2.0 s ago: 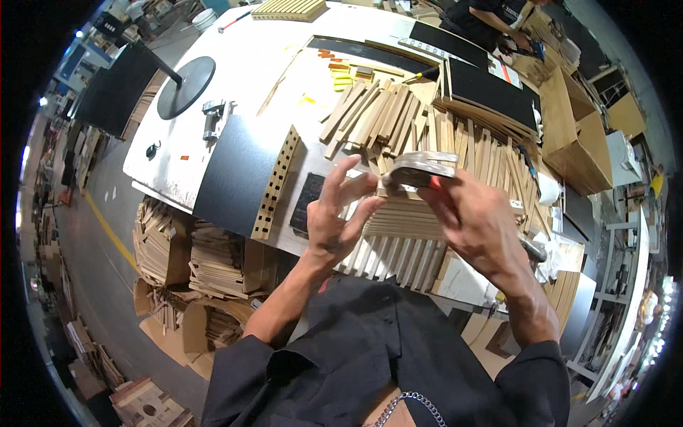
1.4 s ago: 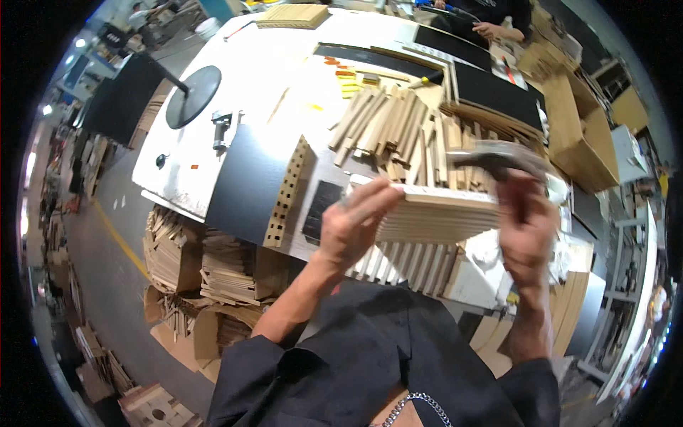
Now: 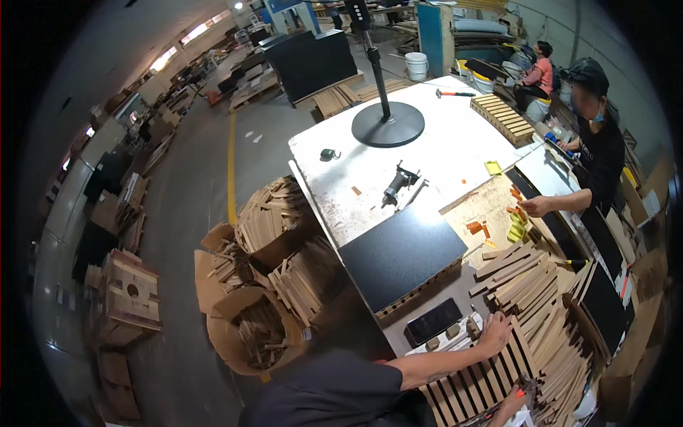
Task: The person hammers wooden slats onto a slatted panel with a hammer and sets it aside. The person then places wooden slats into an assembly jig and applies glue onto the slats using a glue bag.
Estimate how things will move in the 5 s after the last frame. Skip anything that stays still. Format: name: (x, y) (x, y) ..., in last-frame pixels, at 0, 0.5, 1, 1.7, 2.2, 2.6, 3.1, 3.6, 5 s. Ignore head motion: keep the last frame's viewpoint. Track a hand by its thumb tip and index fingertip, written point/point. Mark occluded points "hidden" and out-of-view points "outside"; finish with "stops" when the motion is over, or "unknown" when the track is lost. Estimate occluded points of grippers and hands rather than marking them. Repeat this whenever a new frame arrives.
claw hammer with orange handle: (519, 395) (520, 390) (496, 400) (488, 403) (487, 407) (480, 415) (489, 416) (483, 421) (493, 420)
slatted wooden panel: (480, 379) (474, 380) (456, 384) (446, 385) (449, 385) (450, 387) (452, 387) (449, 390) (457, 387)
left hand: (509, 327)/(510, 316) (498, 335)/(496, 323) (485, 340)/(486, 327) (476, 345)/(477, 328) (482, 343)/(479, 325) (487, 334)/(482, 324) (484, 333)/(479, 324) (474, 340)/(471, 332) (484, 339)/(482, 329)
right hand: (518, 383)/(523, 384) (519, 378)/(518, 385) (502, 386)/(501, 388) (492, 392)/(494, 392) (489, 398)/(490, 396) (510, 399)/(501, 404) (520, 399)/(513, 404) (506, 400)/(499, 407) (517, 399)/(511, 401)

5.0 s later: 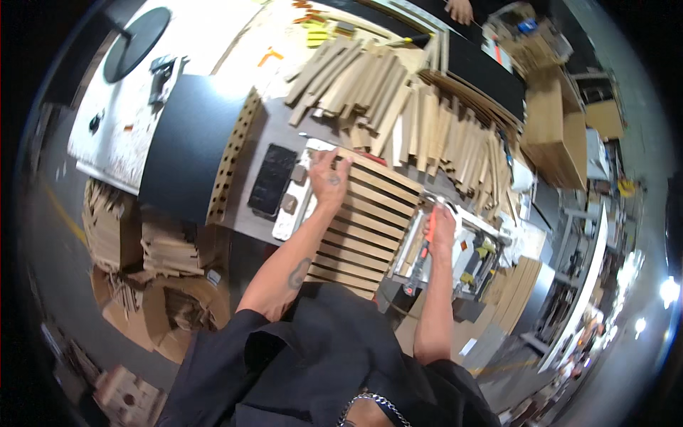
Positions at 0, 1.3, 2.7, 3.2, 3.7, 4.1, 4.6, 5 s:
claw hammer with orange handle: (428, 238) (426, 276) (336, 304) (401, 301) (432, 254) (435, 210) (439, 208) (419, 266)
slatted wooden panel: (362, 224) (358, 222) (347, 215) (352, 227) (353, 224) (354, 221) stops
left hand: (348, 161)/(338, 152) (272, 253)/(276, 255) (384, 162)/(389, 158) (377, 174)/(379, 170) (343, 163)/(355, 154) (340, 159)/(343, 155) (339, 155)/(335, 141) (294, 207)/(295, 201)
right hand: (438, 205)/(434, 210) (420, 264)/(418, 267) (344, 289)/(339, 274) (409, 283)/(408, 277) (434, 234)/(428, 241) (430, 199)/(432, 202) (434, 197)/(431, 201) (425, 244)/(420, 249)

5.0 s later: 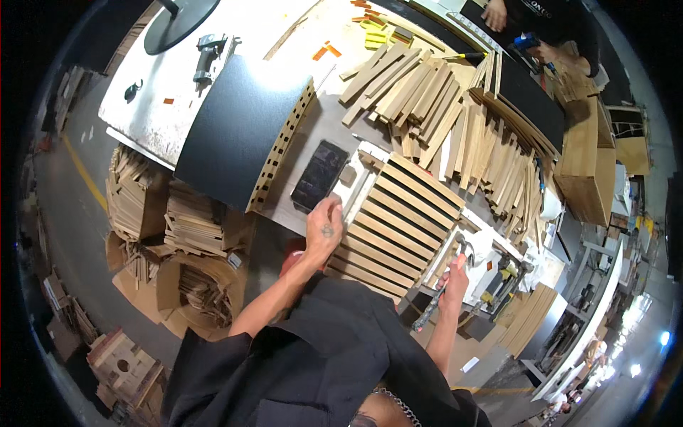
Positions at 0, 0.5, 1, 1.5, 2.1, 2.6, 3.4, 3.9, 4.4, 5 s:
claw hammer with orange handle: (447, 281) (461, 258) (464, 250) (465, 250) (464, 251) (452, 265) (452, 270) (447, 276) stops
left hand: (338, 208)/(338, 201) (388, 182)/(383, 152) (384, 181)/(386, 158) (387, 180)/(388, 159) (382, 184)/(377, 165) (379, 190)/(374, 178) (377, 196)/(369, 180) (369, 206)/(367, 185) stops
right hand: (456, 260)/(450, 264) (472, 238)/(464, 239) (470, 232)/(467, 236) (476, 231)/(469, 235) (473, 234)/(467, 237) (461, 246)/(454, 254) (461, 254)/(455, 256) (456, 260)/(451, 257) (457, 257)/(451, 259) (452, 258)/(446, 260)

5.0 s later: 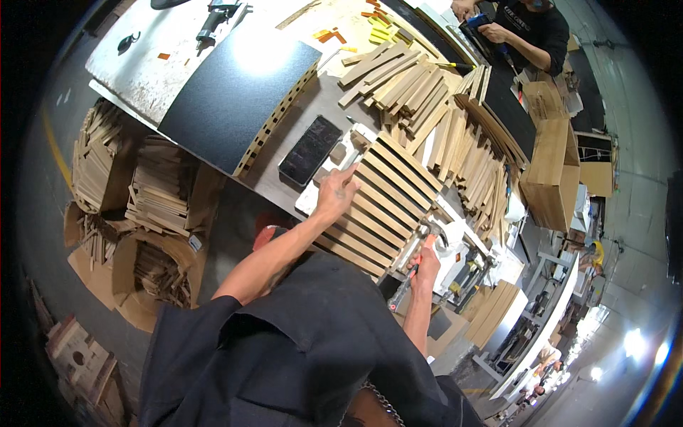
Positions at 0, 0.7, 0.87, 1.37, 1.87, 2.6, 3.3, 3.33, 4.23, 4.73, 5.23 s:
claw hammer with orange handle: (419, 259) (412, 266) (416, 268) (416, 269) (407, 273) (406, 283) (407, 278) (407, 275) (400, 281) (408, 292) (399, 293)
left hand: (356, 186)/(354, 165) (347, 193)/(344, 177) (349, 193)/(346, 177) (345, 200)/(339, 179) (338, 203)/(335, 185) (339, 208)/(332, 190) (344, 209)/(337, 187) (343, 208)/(337, 187) (335, 209)/(330, 195) (323, 230)/(314, 212) (324, 231)/(322, 204)
right hand: (426, 243)/(421, 246) (420, 251)/(414, 254) (424, 251)/(418, 251) (424, 254)/(417, 253) (416, 260)/(409, 258) (415, 268)/(410, 267) (413, 265)/(407, 264) (412, 264)/(406, 265) (411, 266)/(403, 268) (414, 275)/(413, 277) (404, 278)/(401, 280)

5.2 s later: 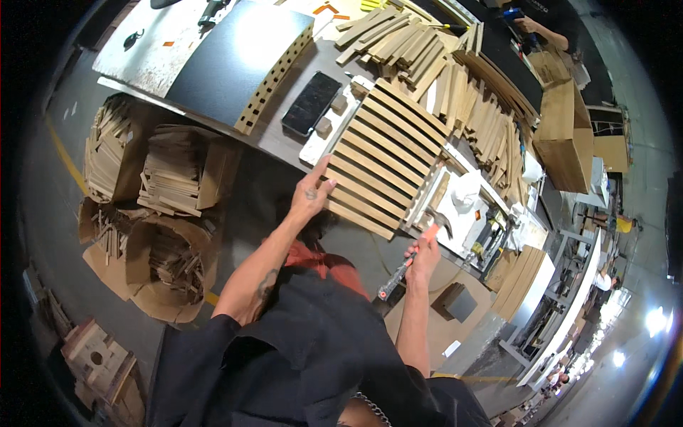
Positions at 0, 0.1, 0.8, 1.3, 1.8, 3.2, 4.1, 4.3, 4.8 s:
claw hammer with orange handle: (417, 252) (413, 253) (418, 259) (410, 252) (411, 280) (399, 272) (409, 258) (415, 263) (410, 257)
left hand: (333, 184)/(329, 158) (336, 185)/(330, 159) (335, 184)/(331, 156) (335, 183)/(331, 155) (316, 210)/(304, 187) (325, 198)/(320, 179) (329, 193)/(326, 166) stops
right hand: (421, 236)/(419, 238) (421, 238)/(418, 241) (428, 242)/(423, 242) (421, 234)/(416, 236) (420, 263)/(417, 260) (406, 257)/(404, 253) (417, 240)/(413, 238) (425, 245)/(421, 243) (417, 239)/(412, 237)

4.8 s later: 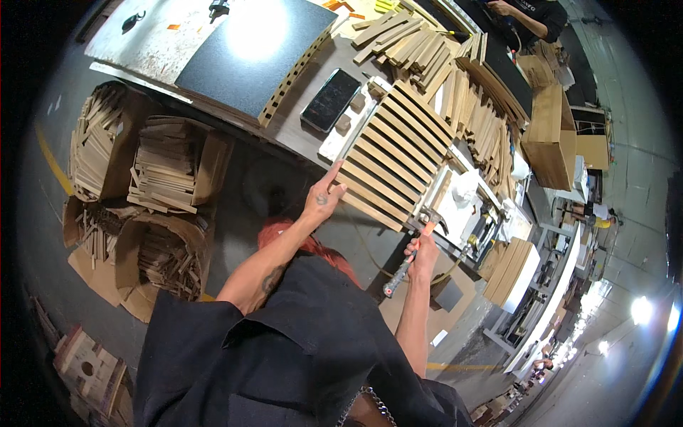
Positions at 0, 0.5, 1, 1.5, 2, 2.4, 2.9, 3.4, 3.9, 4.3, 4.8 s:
claw hammer with orange handle: (417, 249) (453, 234) (463, 243) (486, 236) (487, 238) (437, 265) (442, 264) (497, 241) (515, 227) stops
slatted wooden panel: (394, 154) (394, 153) (399, 156) (395, 153) (393, 153) (404, 159) (402, 161) (398, 156) (391, 156) (397, 148) (454, 169)
left hand: (343, 188)/(339, 163) (337, 193)/(320, 177) (334, 200)/(321, 182) (328, 197)/(309, 184) (322, 195)/(312, 188) (334, 196)/(326, 191) (332, 199)/(326, 193) (321, 196)/(316, 192) (354, 211)/(352, 207) (365, 194)/(349, 170) (484, 179)/(517, 165)
right hand: (424, 231)/(418, 229) (440, 232)/(444, 228) (442, 246)/(447, 243) (450, 239)/(459, 237) (453, 242)/(455, 242) (403, 261)/(394, 264) (403, 257)/(394, 261) (456, 240)/(462, 239) (427, 116)/(429, 111) (445, 129)/(446, 125) (408, 192)/(404, 180)

